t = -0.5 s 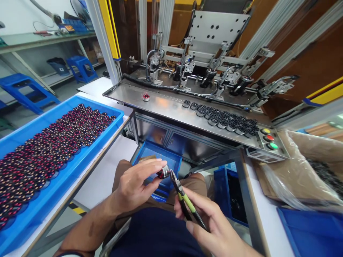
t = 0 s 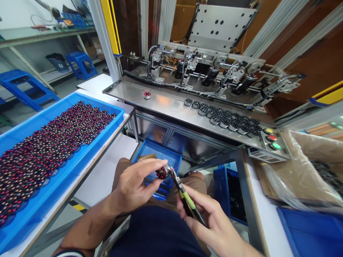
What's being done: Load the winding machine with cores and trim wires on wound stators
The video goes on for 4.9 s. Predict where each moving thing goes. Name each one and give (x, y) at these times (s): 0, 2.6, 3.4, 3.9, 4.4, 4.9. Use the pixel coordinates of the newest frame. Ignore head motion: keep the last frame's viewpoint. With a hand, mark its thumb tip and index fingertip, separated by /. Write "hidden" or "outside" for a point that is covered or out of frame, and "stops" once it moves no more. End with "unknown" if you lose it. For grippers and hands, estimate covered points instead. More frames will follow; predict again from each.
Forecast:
green and black cutting pliers: (185, 197) hidden (165, 101) stops
red wire-wound stator: (162, 172) (69, 157) hidden hidden hidden hidden
red wire-wound stator: (147, 95) (147, 95) (147, 95) (147, 95) (147, 96) (133, 142)
left hand: (158, 176)/(164, 162) (74, 160)/(73, 149) (98, 129)/(88, 115) (146, 89)/(145, 87) (152, 92)/(152, 89) (138, 146)/(123, 122)

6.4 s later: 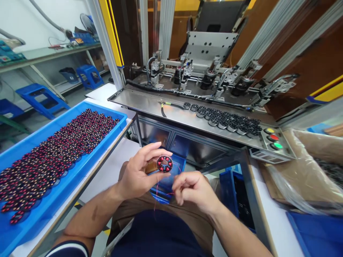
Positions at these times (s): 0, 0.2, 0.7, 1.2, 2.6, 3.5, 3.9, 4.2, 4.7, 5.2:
red wire-wound stator: (165, 164) (168, 168) (166, 170) (171, 173) (166, 173) (164, 175) (164, 175) (164, 175) (167, 178) (170, 179)
left hand: (168, 175)/(160, 143) (170, 180)/(166, 148) (168, 184)/(160, 148) (170, 184)/(169, 158) (171, 180)/(169, 163) (168, 184)/(169, 166) (168, 182)/(169, 166) (169, 184)/(169, 165) (172, 192)/(174, 171) (179, 193)/(169, 169)
right hand: (175, 191)/(173, 191) (181, 168)/(181, 181) (184, 195)/(186, 191) (182, 172)/(184, 181) (177, 167)/(177, 172) (180, 177)/(175, 179) (175, 181)/(171, 184) (175, 184)/(175, 175) (172, 189)/(168, 188) (181, 181)/(178, 182)

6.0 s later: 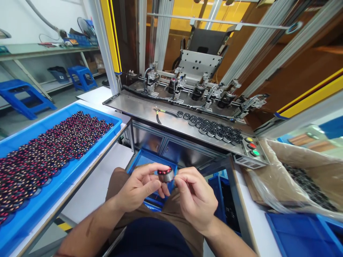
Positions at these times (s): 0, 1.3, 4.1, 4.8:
red wire-wound stator: (166, 174) (166, 185) (152, 178) (158, 173)
left hand: (161, 183)/(168, 169) (168, 194)/(164, 173) (149, 196)/(155, 173) (161, 185)/(156, 163)
right hand: (177, 175)/(174, 182) (173, 177)/(173, 189) (167, 176)/(163, 180) (170, 166)/(168, 176)

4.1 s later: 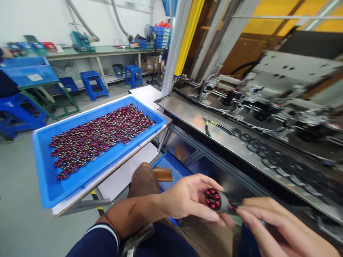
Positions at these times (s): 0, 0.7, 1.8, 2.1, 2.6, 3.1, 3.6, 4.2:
red wire-wound stator: (216, 200) (221, 196) (231, 208) (239, 210) (226, 198) (219, 193) (220, 209) (202, 199)
left hand: (216, 221)/(217, 195) (225, 214)/(217, 183) (222, 217)/(222, 205) (225, 215)/(220, 181) (224, 207)/(234, 189) (220, 202)/(227, 187) (214, 211)/(234, 208) (201, 206)/(215, 199)
right hand: (240, 208)/(236, 211) (244, 197)/(242, 209) (250, 207)/(219, 200) (234, 217)/(239, 198) (235, 213)/(242, 205) (249, 199)/(237, 205) (242, 207)/(238, 214) (227, 210)/(217, 215)

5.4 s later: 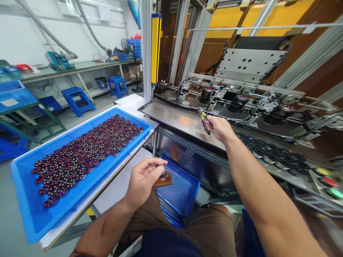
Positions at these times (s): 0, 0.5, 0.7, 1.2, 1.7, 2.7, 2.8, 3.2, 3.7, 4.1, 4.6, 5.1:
green and black cutting pliers: hidden (208, 217) (210, 217) (208, 217) (209, 217) (205, 210) (205, 210) (213, 203) (220, 228) (213, 223) (210, 222) (220, 203)
red wire-wound stator: (161, 171) (187, 177) (193, 181) (192, 183) (194, 187) (194, 190) (194, 190) (191, 187) (191, 186) (190, 187) (189, 188) (188, 190)
left hand: (163, 166)/(163, 164) (191, 184)/(187, 170) (199, 189)/(195, 174) (197, 192)/(193, 177) (192, 184)/(194, 180) (192, 190)/(197, 185) (191, 190)/(197, 184) (188, 194)/(192, 177) (188, 192)/(198, 184) (186, 193)/(192, 181) (184, 194)/(190, 181) (184, 197)/(191, 186)

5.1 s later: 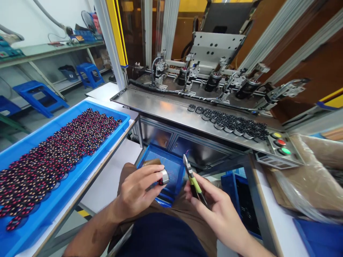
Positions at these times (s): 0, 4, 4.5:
right hand: (189, 193)/(182, 172) outside outside

